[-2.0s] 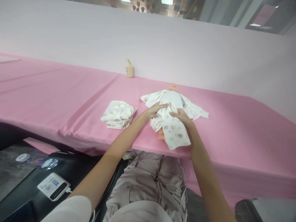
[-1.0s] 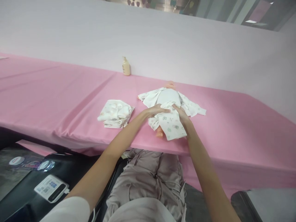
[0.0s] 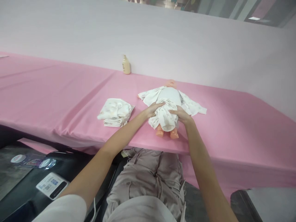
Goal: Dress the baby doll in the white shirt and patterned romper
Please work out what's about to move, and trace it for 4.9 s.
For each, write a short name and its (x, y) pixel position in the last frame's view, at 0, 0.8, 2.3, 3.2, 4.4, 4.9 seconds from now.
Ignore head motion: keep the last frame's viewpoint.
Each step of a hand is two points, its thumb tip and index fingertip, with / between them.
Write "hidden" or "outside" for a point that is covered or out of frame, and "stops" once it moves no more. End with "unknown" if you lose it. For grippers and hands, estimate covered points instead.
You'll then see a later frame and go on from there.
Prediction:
patterned romper pants: (165, 117) (165, 117) (165, 116) (165, 117) (161, 113) (171, 121)
left hand: (167, 104)/(168, 104) (167, 108)/(170, 106) (167, 112)/(170, 108) (168, 113)/(171, 109) (164, 101)/(161, 105) (173, 123)/(177, 118)

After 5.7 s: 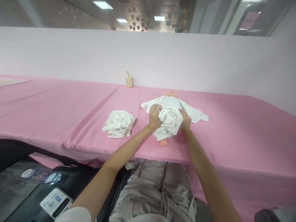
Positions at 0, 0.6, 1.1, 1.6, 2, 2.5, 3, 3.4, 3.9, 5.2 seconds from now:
patterned romper pants: (168, 123) (175, 123) (170, 125) (165, 124) (180, 125) (175, 130) (175, 133) (169, 131) (173, 129) (175, 131)
left hand: (165, 112)/(164, 112) (173, 130)/(179, 122) (169, 117)/(166, 111) (160, 110)/(159, 113) (181, 137)/(180, 131) (165, 109)/(166, 111) (170, 125)/(176, 124) (171, 116)/(171, 112) (169, 114)/(165, 118) (164, 110)/(159, 115)

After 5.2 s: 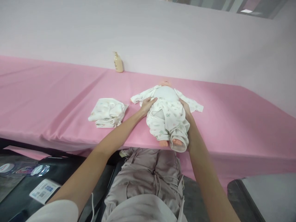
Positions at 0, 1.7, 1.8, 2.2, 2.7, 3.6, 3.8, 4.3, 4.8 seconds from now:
patterned romper pants: (168, 120) (167, 117) (166, 117) (167, 118) (162, 124) stops
white long-sleeved baby shirt: (181, 96) (181, 96) (181, 96) (181, 96) (176, 95) (154, 94) (154, 94) (162, 96) (164, 96)
left hand: (158, 99)/(152, 103) (154, 93)/(153, 96) (154, 93)/(154, 96) (153, 91)/(152, 94) (150, 84)/(148, 79) (166, 95)/(168, 94) (163, 95)/(166, 95) (161, 87)/(160, 88) (167, 86)/(169, 87)

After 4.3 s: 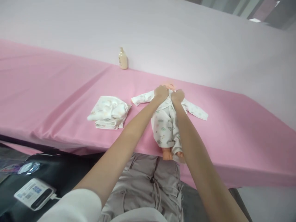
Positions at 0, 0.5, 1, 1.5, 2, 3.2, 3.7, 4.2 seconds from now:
left hand: (168, 90)/(166, 91) (174, 89)/(176, 91) (172, 92)/(175, 91) (172, 92)/(174, 91) (171, 91)/(174, 91) (169, 92)/(171, 91) (171, 92)/(170, 91) (172, 94)/(173, 92)

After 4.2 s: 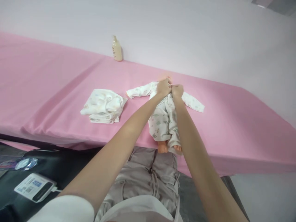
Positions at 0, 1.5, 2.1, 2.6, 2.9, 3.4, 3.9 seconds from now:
left hand: (169, 86)/(170, 84) (170, 91)/(170, 93) (169, 93)/(172, 90) (171, 92)/(171, 90) (173, 92)/(172, 88) (169, 98)/(170, 95) (169, 98)/(171, 97)

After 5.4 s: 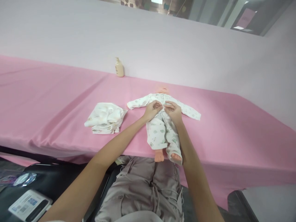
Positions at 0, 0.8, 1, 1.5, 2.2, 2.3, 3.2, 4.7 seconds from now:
left hand: (164, 107)/(162, 106) (163, 108)/(161, 105) (162, 108)/(161, 106) (161, 108)/(161, 105) (162, 109)/(161, 105) (162, 109)/(160, 104) (161, 108)/(159, 107) (167, 112)/(167, 111)
right hand: (164, 109)/(165, 102) (164, 107)/(164, 104) (163, 108)/(163, 105) (163, 109)/(161, 106) (164, 109)/(162, 105) (164, 110)/(162, 105) (168, 106)/(169, 105) (175, 118)/(173, 119)

